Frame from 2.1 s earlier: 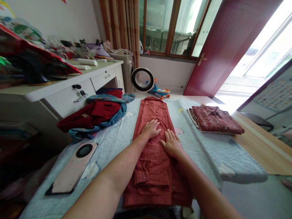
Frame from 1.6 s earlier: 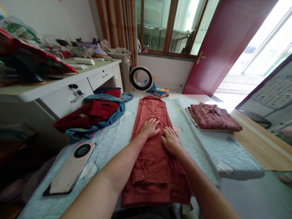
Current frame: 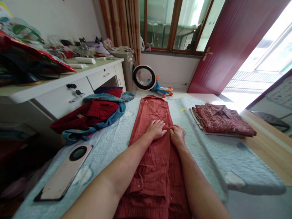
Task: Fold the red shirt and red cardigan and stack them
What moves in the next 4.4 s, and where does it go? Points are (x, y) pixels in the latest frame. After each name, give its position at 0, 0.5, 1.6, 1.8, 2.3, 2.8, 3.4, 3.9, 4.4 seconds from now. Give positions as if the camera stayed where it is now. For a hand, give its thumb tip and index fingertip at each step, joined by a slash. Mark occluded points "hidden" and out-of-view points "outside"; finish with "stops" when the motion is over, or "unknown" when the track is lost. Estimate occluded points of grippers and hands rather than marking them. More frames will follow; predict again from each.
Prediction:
right hand: (171, 129)/(169, 129) (170, 128)/(169, 129) (173, 130)/(170, 131) (169, 131)/(168, 132) (168, 132)/(168, 134) (171, 130)/(170, 132) (170, 132)/(169, 130) (173, 144)/(165, 140) (168, 157)/(164, 151)

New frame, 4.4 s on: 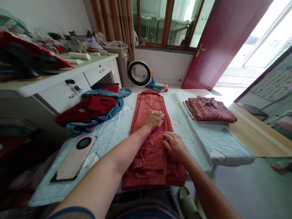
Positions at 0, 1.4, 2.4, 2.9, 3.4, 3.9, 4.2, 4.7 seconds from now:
left hand: (163, 121)/(164, 116) (159, 146)/(159, 135) (167, 150)/(168, 136) (167, 149)/(169, 141) stops
right hand: (164, 141)/(161, 137) (173, 144)/(171, 143) (172, 148)/(166, 142) (177, 158)/(168, 155) (176, 160)/(166, 157) (174, 161)/(164, 158) (175, 161)/(165, 157) (176, 163)/(165, 163)

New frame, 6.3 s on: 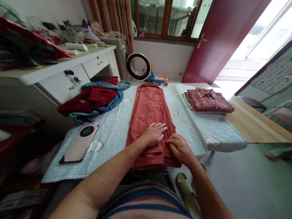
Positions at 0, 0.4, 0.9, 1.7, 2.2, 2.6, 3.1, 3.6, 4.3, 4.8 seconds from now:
left hand: (164, 135)/(168, 128) (164, 135)/(168, 129) (164, 135)/(167, 128) (164, 136)/(167, 128) (163, 135)/(167, 128) (164, 135)/(167, 129) (164, 136)/(166, 127) (151, 133)/(157, 132) (136, 152)/(140, 148) (137, 145)/(140, 147)
right hand: (170, 143)/(163, 142) (170, 144)/(163, 143) (170, 142)/(163, 137) (173, 143)/(166, 144) (170, 152)/(163, 147) (173, 149)/(165, 144) (167, 155)/(156, 153) (165, 150)/(159, 153) (155, 146)/(151, 146) (143, 152)/(141, 148)

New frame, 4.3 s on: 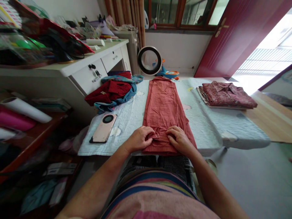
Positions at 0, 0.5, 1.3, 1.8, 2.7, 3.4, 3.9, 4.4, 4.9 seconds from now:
left hand: (152, 139)/(156, 136) (153, 133)/(156, 135) (154, 130)/(155, 132) (153, 127)/(153, 132) (153, 129)/(154, 133) (152, 127)/(153, 132) (153, 127)/(153, 132) (152, 127)/(153, 132) (156, 137)/(155, 133)
right hand: (169, 136)/(165, 135) (159, 139)/(157, 136) (165, 133)/(159, 133) (162, 132)/(159, 133) (165, 133)/(160, 132) (165, 133)/(165, 134) (170, 137)/(168, 136) (174, 141)/(168, 133) (172, 135)/(170, 135)

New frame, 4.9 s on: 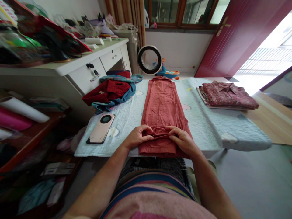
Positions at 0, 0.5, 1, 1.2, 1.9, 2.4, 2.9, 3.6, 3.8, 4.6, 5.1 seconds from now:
rust-red shirt: (163, 113) (163, 114) (164, 113) (163, 115) (164, 114) (163, 114) (163, 115) stops
left hand: (154, 139)/(153, 134) (150, 133)/(153, 135) (151, 137)/(152, 142) (153, 133)/(154, 137) (158, 128)/(156, 118) (155, 108)/(152, 107) (153, 104)/(153, 101) stops
right hand: (170, 136)/(168, 137) (170, 134)/(168, 138) (169, 140)/(168, 142) (170, 140)/(167, 140) (162, 128)/(160, 120) (162, 129)/(160, 120) (162, 129)/(160, 120) (159, 103)/(158, 99) (158, 105)/(158, 102) (159, 105)/(158, 101) (159, 104)/(160, 100)

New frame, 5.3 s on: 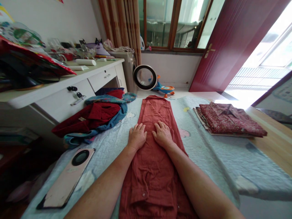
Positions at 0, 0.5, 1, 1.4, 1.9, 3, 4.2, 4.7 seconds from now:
left hand: (146, 132)/(146, 126) (146, 132)/(146, 125) (146, 132)/(145, 126) (146, 132)/(145, 126) (146, 132)/(146, 126) (146, 132)/(145, 126) (165, 124)/(164, 119) (167, 125)/(165, 120)
right hand: (153, 131)/(154, 124) (153, 131)/(154, 124) (153, 131)/(154, 124) (153, 131)/(154, 124) (153, 131)/(154, 124) (153, 132)/(155, 124) (169, 126)/(169, 128) (170, 130)/(172, 133)

